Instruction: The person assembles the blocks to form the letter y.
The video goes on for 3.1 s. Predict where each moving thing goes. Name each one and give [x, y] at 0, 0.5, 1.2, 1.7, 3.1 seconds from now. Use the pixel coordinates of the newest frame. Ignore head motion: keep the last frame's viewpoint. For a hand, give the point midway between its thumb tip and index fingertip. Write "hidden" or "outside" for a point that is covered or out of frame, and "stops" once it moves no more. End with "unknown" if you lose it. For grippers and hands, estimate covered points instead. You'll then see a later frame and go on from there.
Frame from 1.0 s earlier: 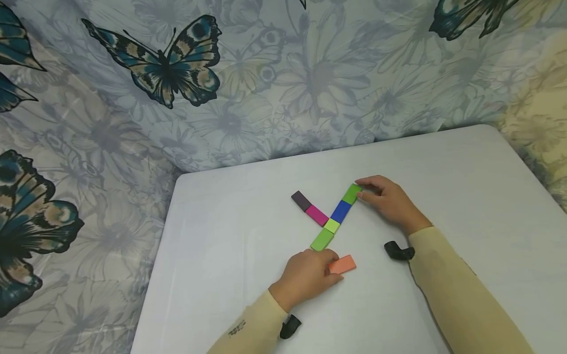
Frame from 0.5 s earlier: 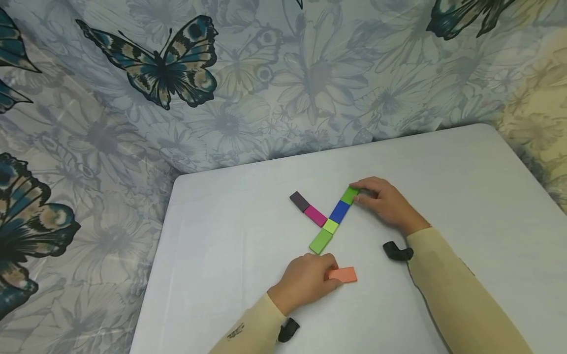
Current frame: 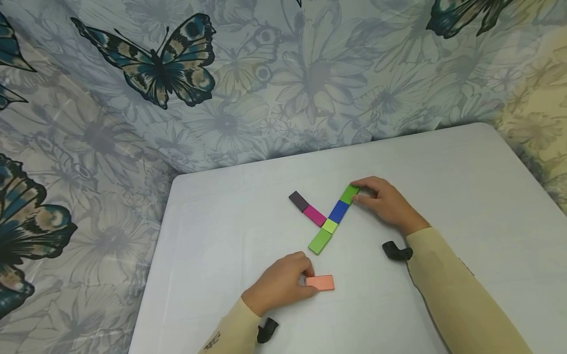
salmon orange block: [321, 283] [302, 273] [301, 260] [302, 259] [311, 263]
left hand: [320, 287] [302, 279] [303, 268] [306, 267] [324, 262]

